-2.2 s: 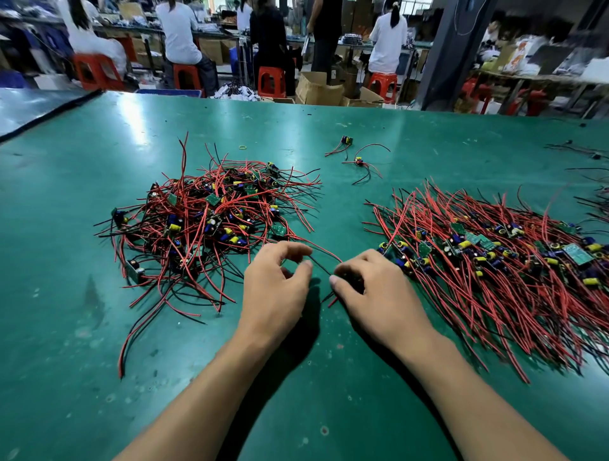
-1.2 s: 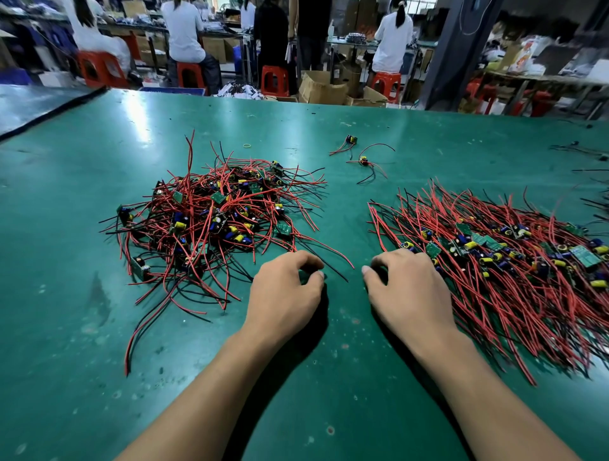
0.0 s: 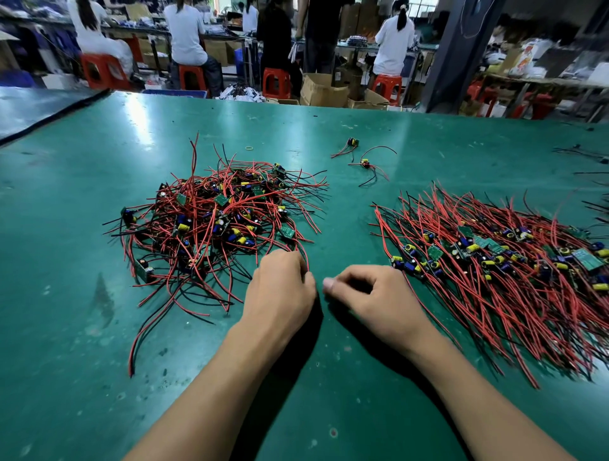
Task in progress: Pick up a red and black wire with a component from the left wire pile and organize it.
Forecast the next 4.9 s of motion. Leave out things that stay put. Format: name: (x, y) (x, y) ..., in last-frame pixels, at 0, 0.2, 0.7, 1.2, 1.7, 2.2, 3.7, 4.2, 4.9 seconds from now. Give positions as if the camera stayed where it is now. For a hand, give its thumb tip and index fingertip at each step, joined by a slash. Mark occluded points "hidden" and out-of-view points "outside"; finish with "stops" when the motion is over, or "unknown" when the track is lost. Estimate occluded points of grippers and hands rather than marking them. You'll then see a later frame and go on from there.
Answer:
red and black wire with circuit board: (287, 233) (290, 235) (342, 259) (365, 259) (327, 255) (355, 256) (353, 297) (342, 292) (341, 292)
left hand: (312, 269)/(305, 274) (303, 274)/(298, 279) (372, 298)/(372, 303) (360, 268)/(361, 242) (332, 240)/(331, 256) (340, 273)/(354, 265) (350, 284)/(362, 289) (346, 278)/(361, 283) (349, 279)/(358, 290)
right hand: (324, 284)/(328, 296) (358, 255)/(354, 267) (350, 264)/(346, 248) (367, 254)/(364, 259) (362, 261)/(333, 251) (359, 246)/(359, 255) (345, 270)/(340, 264) (342, 265)/(341, 262) (371, 246)/(364, 245)

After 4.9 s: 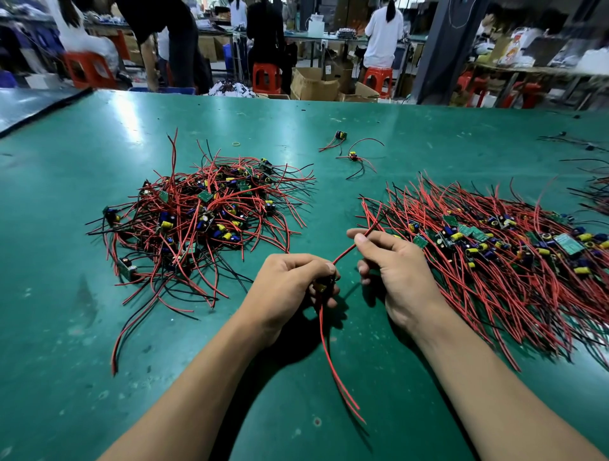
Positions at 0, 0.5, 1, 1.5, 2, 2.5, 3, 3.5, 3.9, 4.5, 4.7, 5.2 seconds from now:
red and black wire with circuit board: (324, 283) (321, 283) (316, 282) (313, 281) (317, 284) (315, 279) (318, 266) (310, 237) (330, 256) (335, 282) (332, 287) (325, 287)
left hand: (332, 270)/(339, 281) (328, 270)/(335, 280) (326, 268)/(333, 276) (322, 267)/(330, 275) (329, 271)/(335, 282) (322, 263)/(332, 273) (313, 247)/(326, 250) (311, 244)/(309, 232) (309, 233)/(328, 253) (337, 272)/(344, 273) (337, 280)/(341, 275) (330, 267)/(337, 269)
right hand: (353, 237)/(347, 236) (377, 224)/(378, 227) (390, 215)/(383, 221) (330, 254)/(319, 250) (368, 228)/(370, 231) (376, 223)/(384, 220) (353, 242)/(353, 238) (327, 240)/(316, 247) (337, 241)/(341, 254) (325, 259)/(329, 255) (325, 253)/(333, 257) (326, 250)/(332, 257)

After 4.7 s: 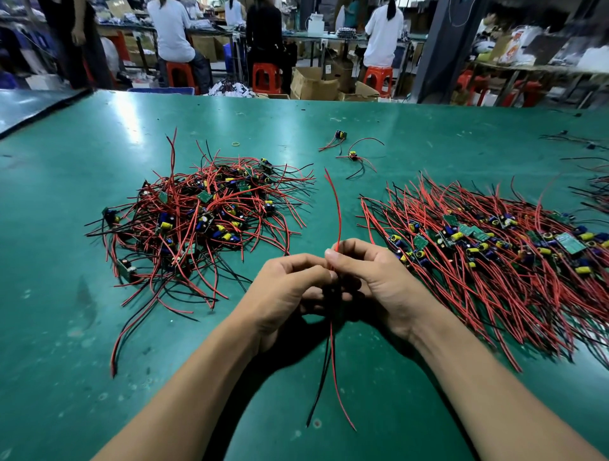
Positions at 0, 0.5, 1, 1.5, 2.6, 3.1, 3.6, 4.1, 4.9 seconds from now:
red and black wire with circuit board: (332, 288) (325, 288) (325, 288) (318, 288) (318, 285) (319, 288) (324, 276) (333, 258) (364, 254)
left hand: (336, 281)/(340, 276) (330, 267)/(337, 269) (332, 271)/(337, 275) (329, 273)/(336, 278) (325, 269)/(330, 274) (328, 274)/(336, 282) (319, 244)/(332, 261) (289, 223)/(318, 235) (299, 261)/(298, 248)
right hand: (325, 254)/(333, 257) (325, 251)/(332, 257) (371, 220)/(368, 229) (378, 220)/(380, 217) (348, 231)/(346, 233) (361, 228)/(370, 229) (395, 206)/(382, 215) (325, 261)/(328, 242) (356, 251)/(369, 265)

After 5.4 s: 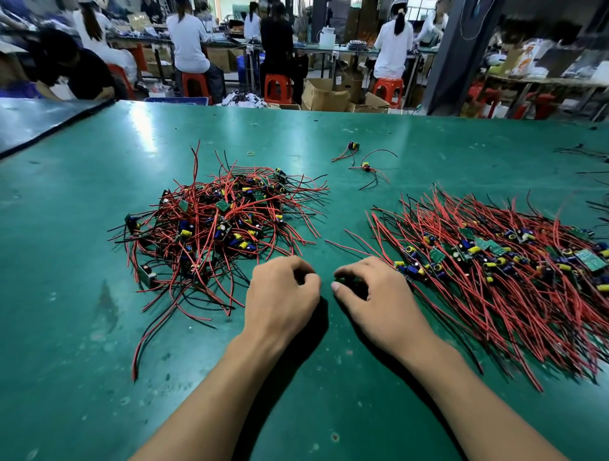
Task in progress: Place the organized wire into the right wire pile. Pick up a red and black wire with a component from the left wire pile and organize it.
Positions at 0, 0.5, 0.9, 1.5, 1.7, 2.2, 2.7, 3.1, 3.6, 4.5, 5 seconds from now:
red and black wire with circuit board: (280, 220) (280, 220) (280, 223) (347, 258) (361, 241) (354, 265) (354, 283) (356, 284) (347, 298) (347, 310) (346, 314)
left hand: (310, 272)/(315, 273) (313, 264)/(293, 264) (313, 267)/(303, 276) (354, 263)/(355, 291) (356, 277)/(358, 288) (352, 272)/(349, 268) (362, 282)/(354, 280) (357, 285)/(362, 278) (349, 280)/(358, 283) (353, 291)/(363, 297) (359, 297)/(369, 304)
right hand: (333, 284)/(335, 276) (345, 277)/(344, 273) (340, 284)/(337, 271) (353, 255)/(348, 253) (371, 238)/(361, 246) (351, 251)/(341, 264) (349, 263)/(341, 267) (356, 259)/(348, 257) (344, 268)/(336, 269) (379, 244)/(373, 254) (400, 230)/(392, 241)

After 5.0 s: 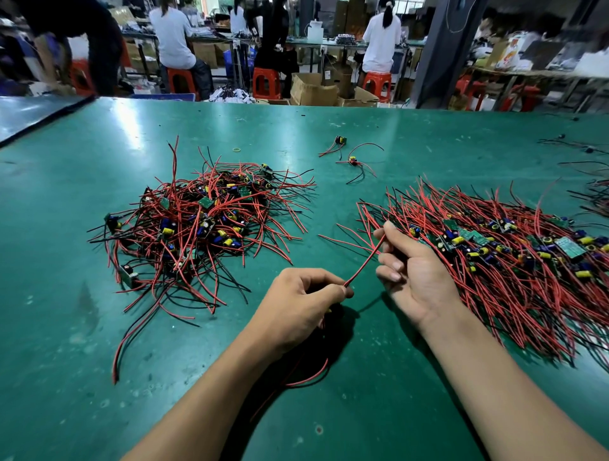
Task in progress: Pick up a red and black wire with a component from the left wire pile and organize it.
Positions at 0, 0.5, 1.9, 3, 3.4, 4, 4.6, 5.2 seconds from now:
red and black wire with circuit board: (330, 307) (333, 313) (330, 304) (332, 312) (328, 305) (311, 265) (314, 248) (325, 274)
left hand: (344, 290)/(353, 296) (348, 300)/(357, 305) (339, 289)/(349, 296) (349, 301)/(355, 309) (341, 291)/(345, 296) (307, 257)/(308, 246) (310, 254)/(309, 232) (326, 256)/(332, 268)
right hand: (383, 223)/(375, 234) (383, 223)/(381, 234) (344, 245)/(334, 259) (389, 222)/(385, 243) (393, 211)/(378, 235) (336, 266)/(333, 264) (319, 251)/(317, 267) (326, 265)/(331, 269)

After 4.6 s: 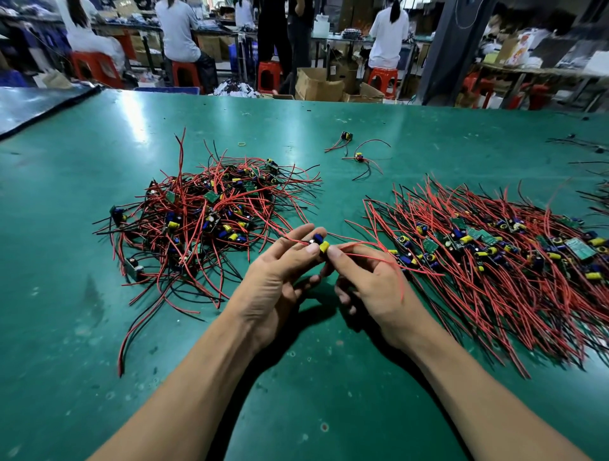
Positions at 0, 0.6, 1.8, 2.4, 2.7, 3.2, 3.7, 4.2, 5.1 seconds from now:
red and black wire with circuit board: (321, 243) (332, 270) (343, 290) (332, 290) (334, 291) (331, 293) (331, 295) (330, 293) (326, 285)
left hand: (317, 249)/(316, 228) (333, 252)/(339, 265) (344, 276)/(351, 279) (341, 274)/(342, 282) (343, 275)/(343, 282) (340, 279)/(341, 285) (340, 282)/(341, 286) (337, 279)/(338, 284) (335, 270)/(341, 274)
right hand: (326, 247)/(324, 263) (333, 261)/(338, 265) (338, 258)/(343, 258) (368, 232)/(363, 244) (381, 223)/(375, 240) (393, 219)/(383, 236) (398, 217)/(397, 237) (407, 209)/(389, 231) (339, 259)/(331, 256)

